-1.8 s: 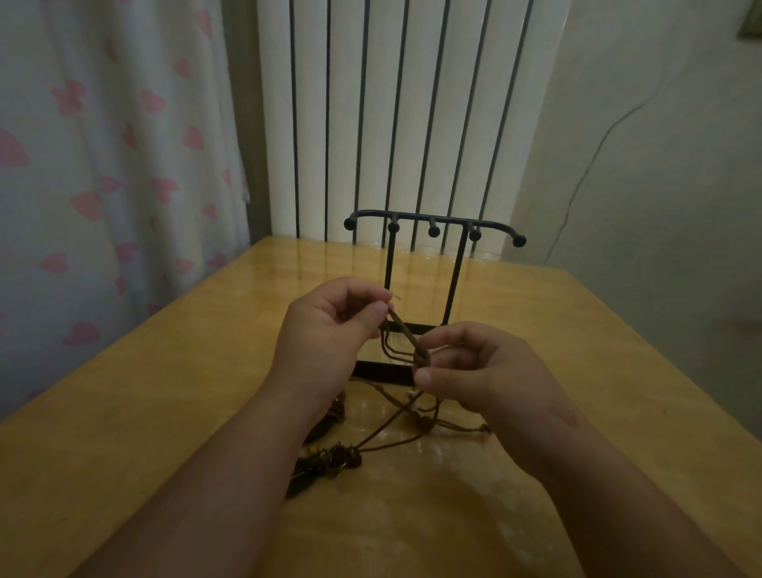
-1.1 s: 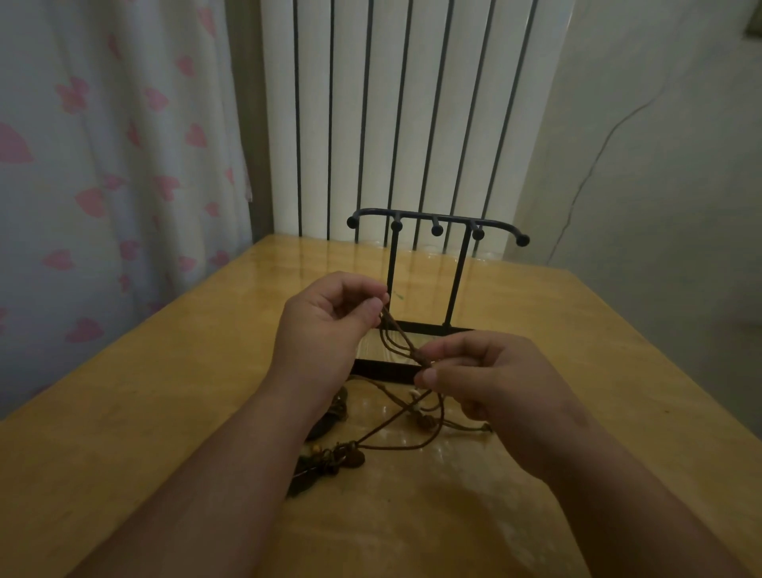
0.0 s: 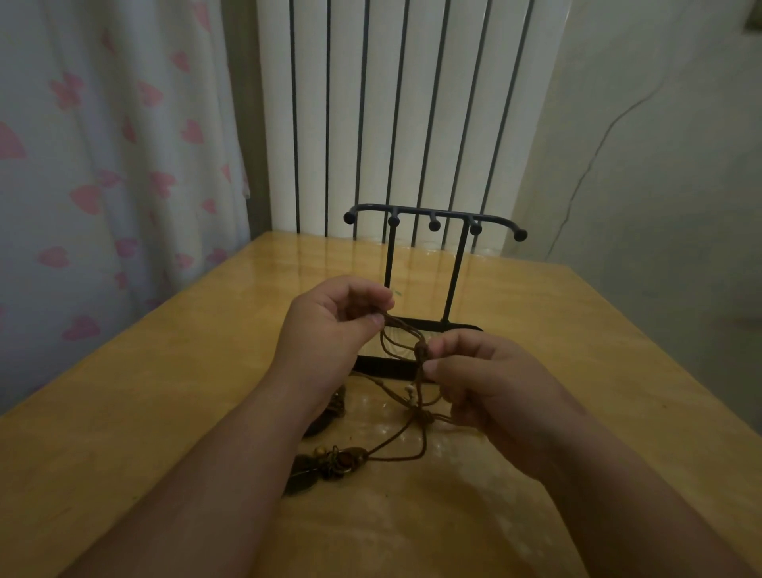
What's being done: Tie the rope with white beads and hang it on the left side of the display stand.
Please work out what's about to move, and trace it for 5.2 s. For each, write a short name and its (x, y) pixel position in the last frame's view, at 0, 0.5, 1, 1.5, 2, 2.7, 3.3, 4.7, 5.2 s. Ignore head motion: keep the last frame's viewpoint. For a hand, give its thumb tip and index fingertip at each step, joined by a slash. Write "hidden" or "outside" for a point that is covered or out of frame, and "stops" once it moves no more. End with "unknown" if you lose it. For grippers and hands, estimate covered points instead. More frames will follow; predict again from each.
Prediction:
brown cord necklace with white beads and leaf pendant: (417, 399) (412, 400) (411, 401) (414, 404) (414, 405) (414, 405) (406, 394) (404, 386) (403, 384)
left hand: (378, 319)/(393, 296) (393, 330)/(404, 336) (410, 342)/(424, 331) (414, 350)/(429, 339) (414, 351)/(422, 349) (418, 351)/(424, 354) (413, 331)/(421, 342) (409, 337)/(416, 328) (404, 332)/(411, 323)
right hand: (424, 374)/(416, 363) (428, 358)/(418, 353) (429, 358)/(419, 356) (435, 354)/(425, 355) (425, 352)/(421, 349) (422, 351)/(419, 361) (434, 336)/(433, 332) (441, 343)/(439, 345) (432, 348)/(434, 334)

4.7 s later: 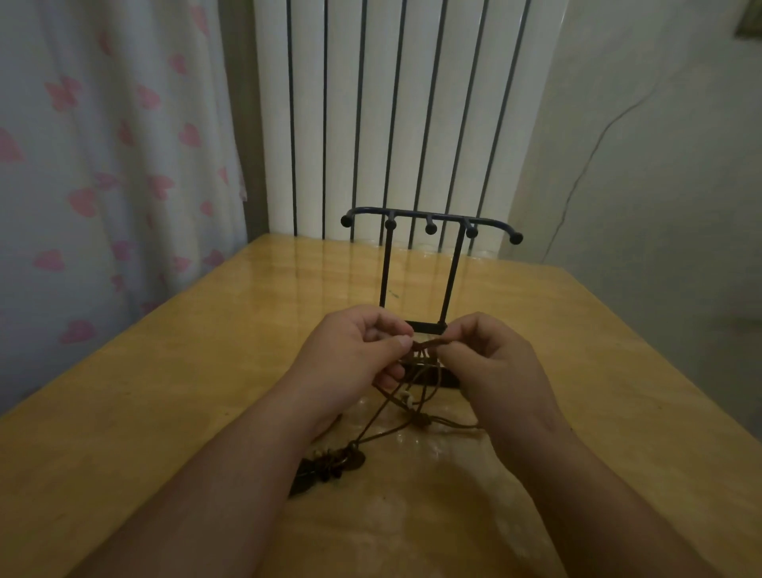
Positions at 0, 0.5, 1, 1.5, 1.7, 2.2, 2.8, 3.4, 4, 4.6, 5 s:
brown cord necklace with white beads and leaf pendant: (401, 389) (401, 387) (402, 382) (404, 386) (405, 385) (409, 383) (403, 390) (406, 393) (402, 403) (410, 397) (420, 396)
left hand: (407, 340)/(414, 331) (402, 335)/(409, 325) (399, 338)/(406, 328) (388, 326)/(398, 318) (388, 329)/(399, 323) (386, 334)/(401, 320) (394, 338)/(412, 331) (391, 335)/(405, 327) (394, 340)/(407, 333) (404, 345)/(407, 337) (408, 350)/(421, 341)
right hand: (439, 346)/(437, 348) (429, 351)/(432, 337) (469, 339)/(463, 331) (450, 332)/(441, 353) (451, 335)/(429, 332) (456, 334)/(441, 344) (436, 346)/(424, 353) (438, 344)/(435, 365) (402, 376)/(415, 355) (458, 316)/(441, 311) (498, 303)/(484, 295)

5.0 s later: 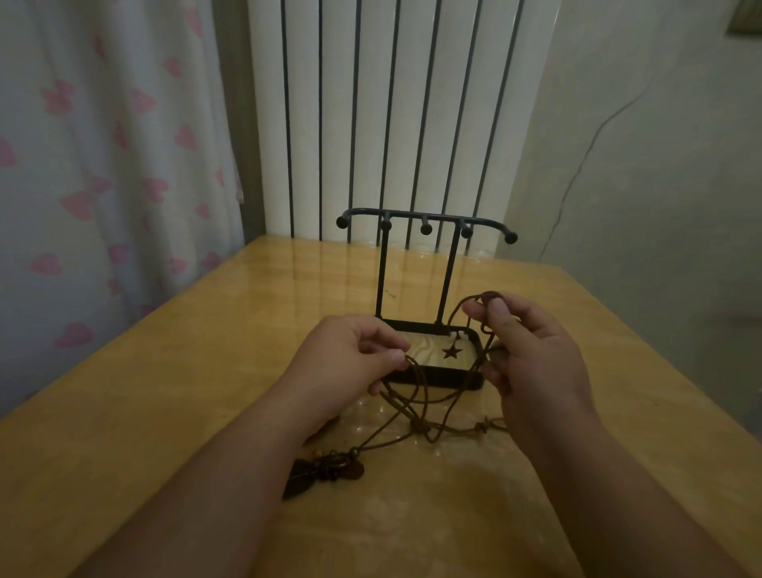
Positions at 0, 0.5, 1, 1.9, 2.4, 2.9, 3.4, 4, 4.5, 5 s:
brown cord necklace with white beads and leaf pendant: (417, 396) (415, 388) (411, 387) (405, 382) (407, 392) (407, 389) (410, 393) (415, 399) (411, 407) (411, 407)
left hand: (404, 350)/(417, 340) (408, 349)/(430, 334) (388, 333)/(415, 328) (394, 334)/(406, 308) (400, 338)/(406, 317) (405, 336)/(411, 340) (414, 340)/(423, 337) (411, 355)/(420, 352) (412, 367)/(418, 370) (413, 369)/(415, 370)
right hand: (493, 302)/(479, 294) (480, 302)/(478, 293) (475, 309)/(465, 305) (440, 324)/(431, 315) (415, 343)/(408, 334) (422, 339)/(419, 337) (418, 346)/(411, 338) (422, 344)/(413, 352) (412, 374)/(411, 375) (412, 381)/(420, 384)

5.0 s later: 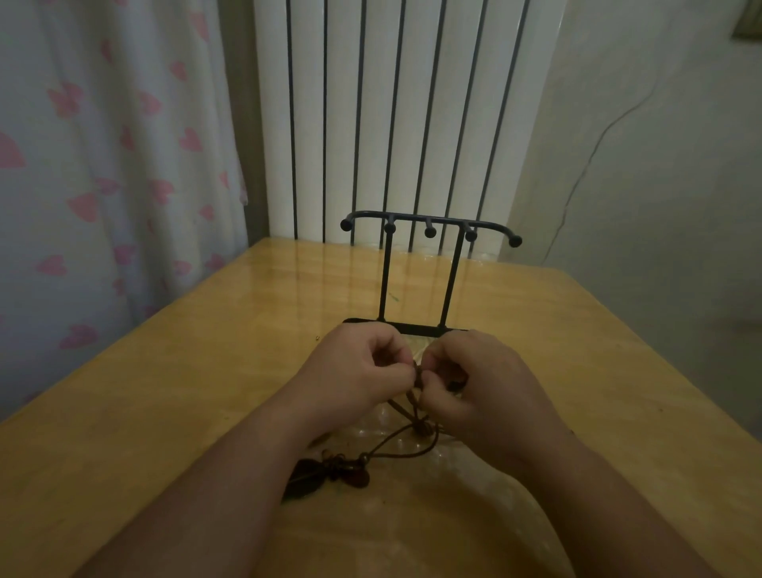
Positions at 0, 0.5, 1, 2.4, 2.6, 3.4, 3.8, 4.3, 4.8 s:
left hand: (417, 372)/(418, 374) (415, 368)/(418, 372) (415, 369)/(419, 372) (418, 372)/(426, 384) (417, 368)/(423, 380) (412, 365)/(416, 376) (422, 364)/(426, 377) (416, 361)/(423, 373) (417, 356)/(425, 372)
right hand: (415, 384)/(424, 388) (416, 379)/(422, 380) (410, 377)/(421, 382) (412, 376)/(424, 384) (414, 375)/(420, 380) (413, 369)/(418, 375) (413, 371)/(426, 380) (419, 366)/(418, 368) (421, 358)/(424, 367)

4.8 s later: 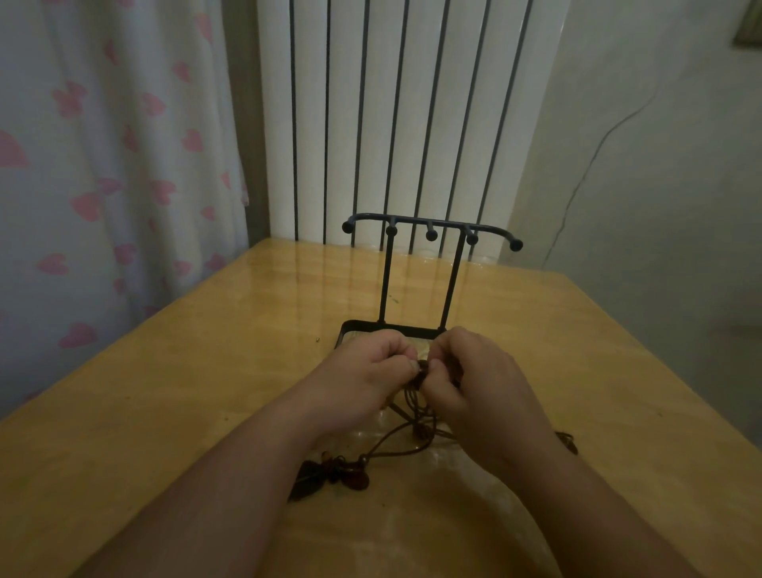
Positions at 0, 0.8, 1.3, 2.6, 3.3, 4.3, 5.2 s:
brown cord necklace with white beads and leaf pendant: (414, 408) (416, 405) (412, 401) (411, 400) (406, 398) (399, 390) (389, 381)
left hand: (418, 359)/(426, 375) (421, 352)/(424, 362) (410, 353)/(421, 363) (412, 350)/(422, 355) (400, 360)/(412, 369) (392, 346)/(407, 348) (379, 324)/(399, 315)
right hand: (422, 361)/(424, 370) (429, 356)/(424, 367) (433, 346)/(428, 359) (435, 354)/(430, 357) (444, 368)/(431, 350) (459, 338)/(454, 342) (423, 344)/(416, 365)

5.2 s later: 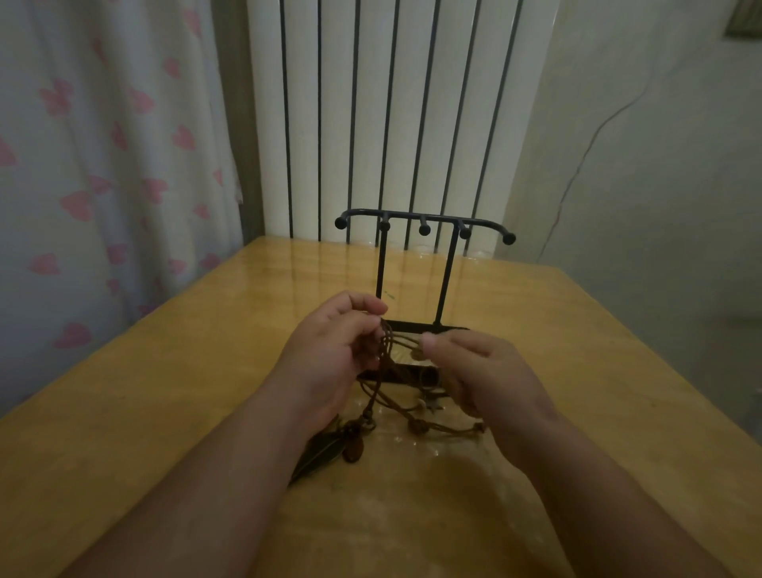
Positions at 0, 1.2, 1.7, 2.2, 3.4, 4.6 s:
brown cord necklace with white beads and leaf pendant: (383, 375) (389, 376) (395, 375) (391, 385) (408, 397) (405, 392)
left hand: (373, 319)/(392, 310) (373, 325)/(398, 317) (379, 351)/(411, 350) (401, 334)/(417, 348) (399, 343)/(415, 339) (409, 332)/(416, 341)
right hand: (416, 338)/(410, 359) (432, 339)/(429, 361) (480, 301)/(458, 308) (453, 336)/(445, 362) (512, 294)/(484, 297) (462, 315)/(429, 328)

